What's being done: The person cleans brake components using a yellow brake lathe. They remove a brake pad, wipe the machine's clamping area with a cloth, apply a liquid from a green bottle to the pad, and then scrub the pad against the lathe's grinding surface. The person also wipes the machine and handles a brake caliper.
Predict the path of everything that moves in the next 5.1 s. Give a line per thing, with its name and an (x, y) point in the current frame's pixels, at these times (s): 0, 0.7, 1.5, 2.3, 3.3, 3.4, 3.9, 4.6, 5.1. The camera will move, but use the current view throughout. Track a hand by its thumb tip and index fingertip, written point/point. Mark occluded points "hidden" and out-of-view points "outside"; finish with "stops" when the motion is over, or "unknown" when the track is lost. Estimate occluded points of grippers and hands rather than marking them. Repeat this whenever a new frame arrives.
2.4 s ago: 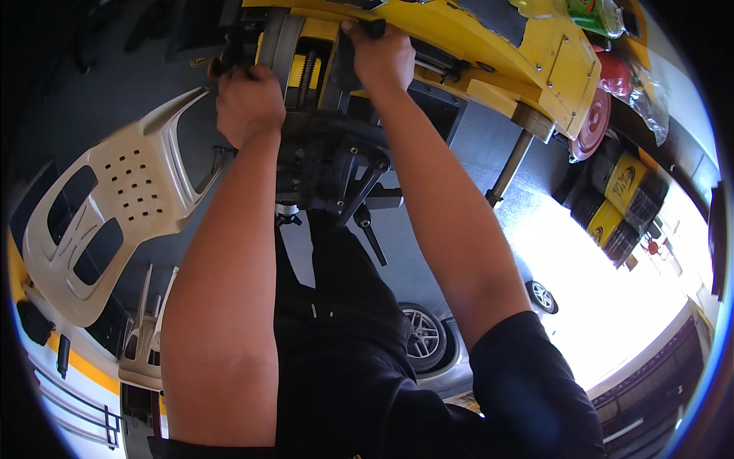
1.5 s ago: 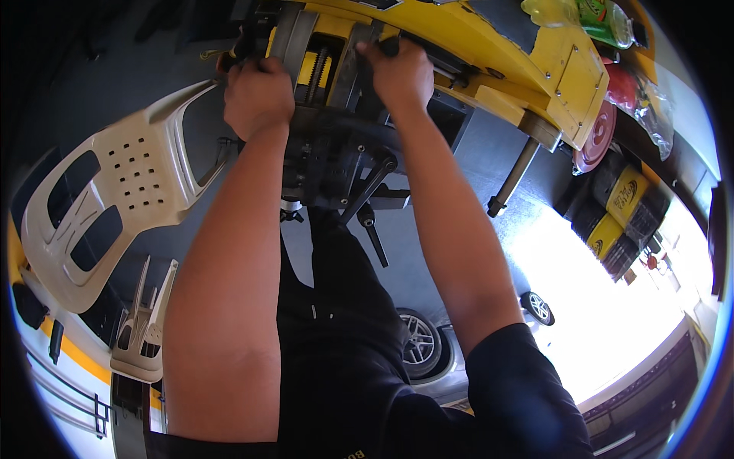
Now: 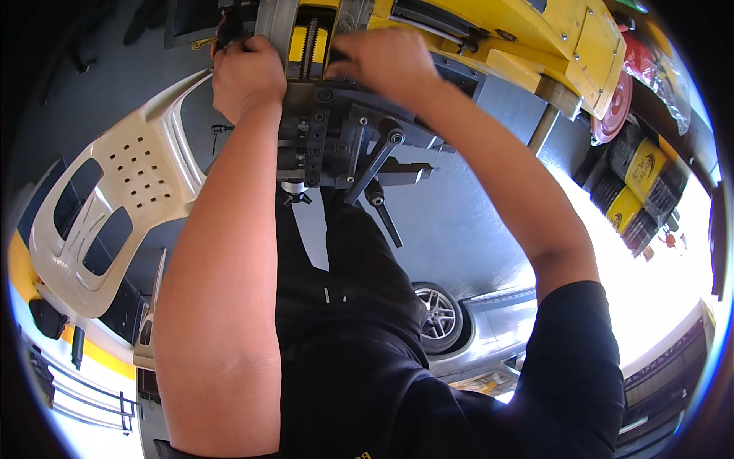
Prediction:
small black pad: (338, 54) (358, 20) (355, 35) (359, 27) (345, 59) (368, 6) (358, 30) (378, 6) (381, 5)
right hand: (326, 74)/(343, 50) (349, 39)/(364, 16) (336, 51)/(364, 33) (341, 47)/(364, 26) (335, 61)/(354, 36) (341, 28)/(365, 6) (344, 35)/(371, 23) (351, 4)/(388, 18) outside/(383, 3)

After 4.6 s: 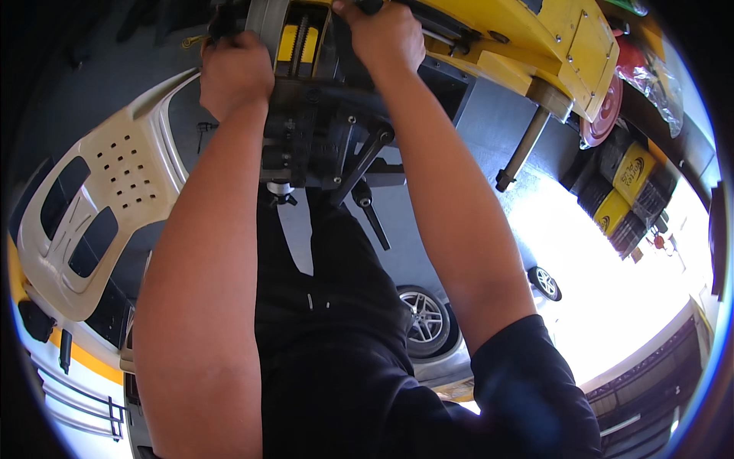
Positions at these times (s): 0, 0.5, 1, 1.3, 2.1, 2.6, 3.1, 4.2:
small black pad: (368, 6) (372, 5) (375, 4) (376, 6) outside (380, 11) outside (373, 14)
right hand: (341, 3)/(378, 18) outside/(373, 3) outside/(375, 13) (342, 4)/(375, 17) outside/(372, 6) (346, 5)/(383, 17) outside/(381, 6) (341, 11)/(374, 26)

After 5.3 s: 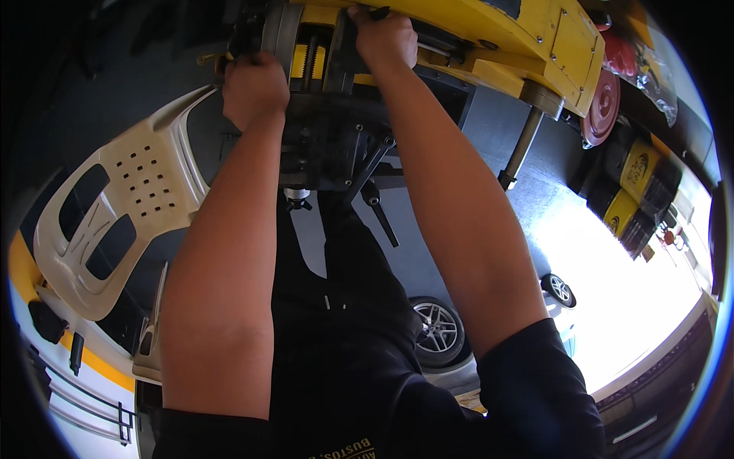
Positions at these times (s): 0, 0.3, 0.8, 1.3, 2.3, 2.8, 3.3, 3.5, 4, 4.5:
small black pad: (377, 13) (377, 13) (374, 38) (372, 12) (362, 19) (353, 40) (349, 43) (345, 59) (346, 66) (344, 57)
right hand: (350, 11)/(385, 23) (350, 13)/(386, 25) (341, 35)/(374, 36) (342, 15)/(373, 26) (335, 40)/(368, 28) (336, 63)/(356, 39) (336, 57)/(355, 43) (335, 63)/(355, 50) (336, 82)/(352, 62) (334, 76)/(355, 57)

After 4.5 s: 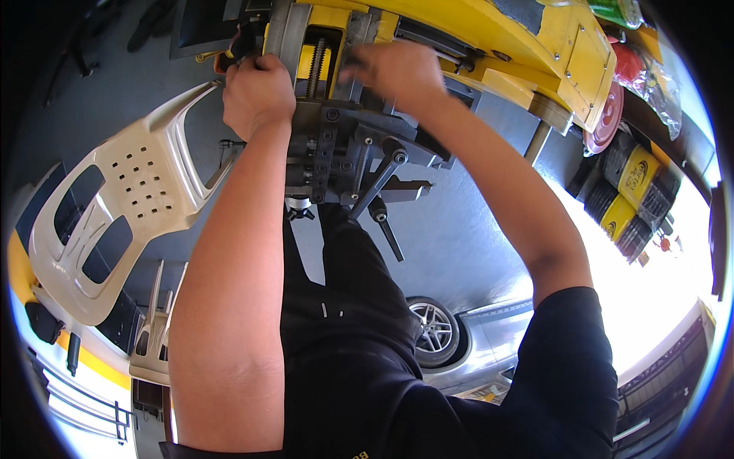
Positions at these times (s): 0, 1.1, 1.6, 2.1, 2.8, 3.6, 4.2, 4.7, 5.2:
small black pad: (352, 62) (376, 18) (365, 32) (373, 30) (383, 28) (390, 43) (374, 45) (377, 50) (380, 39)
right hand: (342, 82)/(363, 62) (347, 27)/(390, 27) (335, 37)/(378, 40) (356, 4)/(385, 19) (349, 26)/(385, 37) (361, 45)/(391, 55) (357, 53)/(381, 53) (358, 52)/(381, 63) (382, 5)/(399, 21)

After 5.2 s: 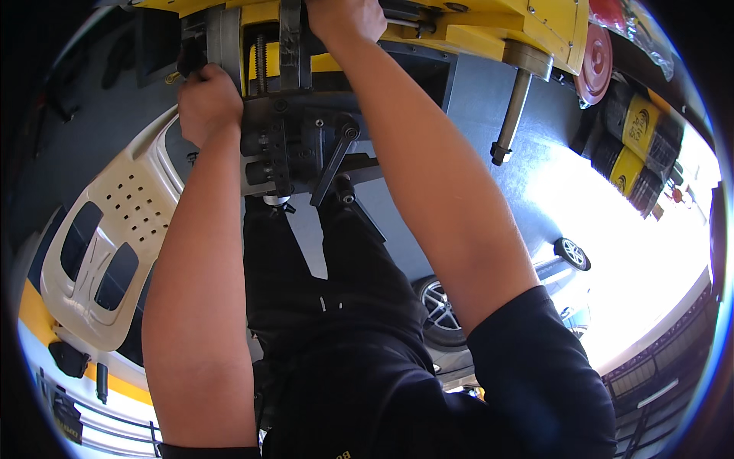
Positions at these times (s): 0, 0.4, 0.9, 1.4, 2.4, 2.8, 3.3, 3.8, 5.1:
small black pad: (321, 21) (322, 12) (322, 1) outside hidden hidden outside (328, 2) (316, 60)
right hand: outside outside/(335, 10) (306, 1)/(336, 9) (305, 7)/(337, 7) outside outside/(334, 4) outside/(338, 5) (309, 1)/(338, 8) (304, 70)/(322, 52)

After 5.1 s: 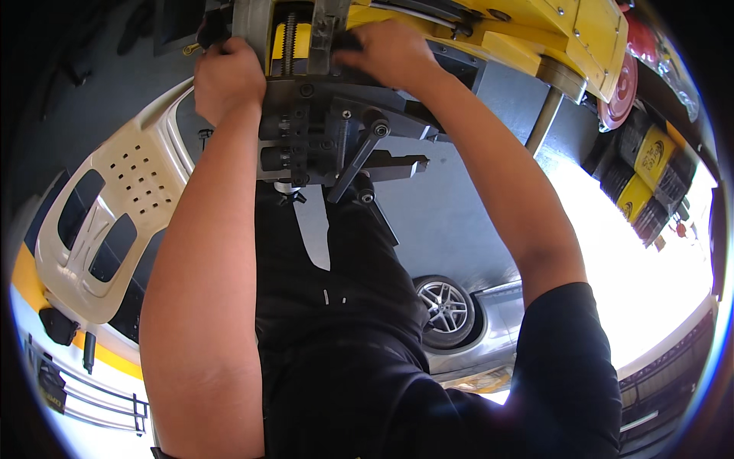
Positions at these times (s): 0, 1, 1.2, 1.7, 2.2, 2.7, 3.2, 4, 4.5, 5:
small black pad: (346, 42) (337, 34) (340, 41) (347, 21) (346, 22) (346, 39) (350, 16) (342, 33) (348, 25) (351, 4)
right hand: (333, 51)/(353, 35) (327, 49)/(349, 29) (327, 51)/(352, 34) (330, 34)/(354, 15) (333, 39)/(357, 24) (331, 48)/(356, 31) (340, 40)/(363, 27) (333, 45)/(360, 31) (330, 37)/(363, 29) (331, 21)/(364, 17)

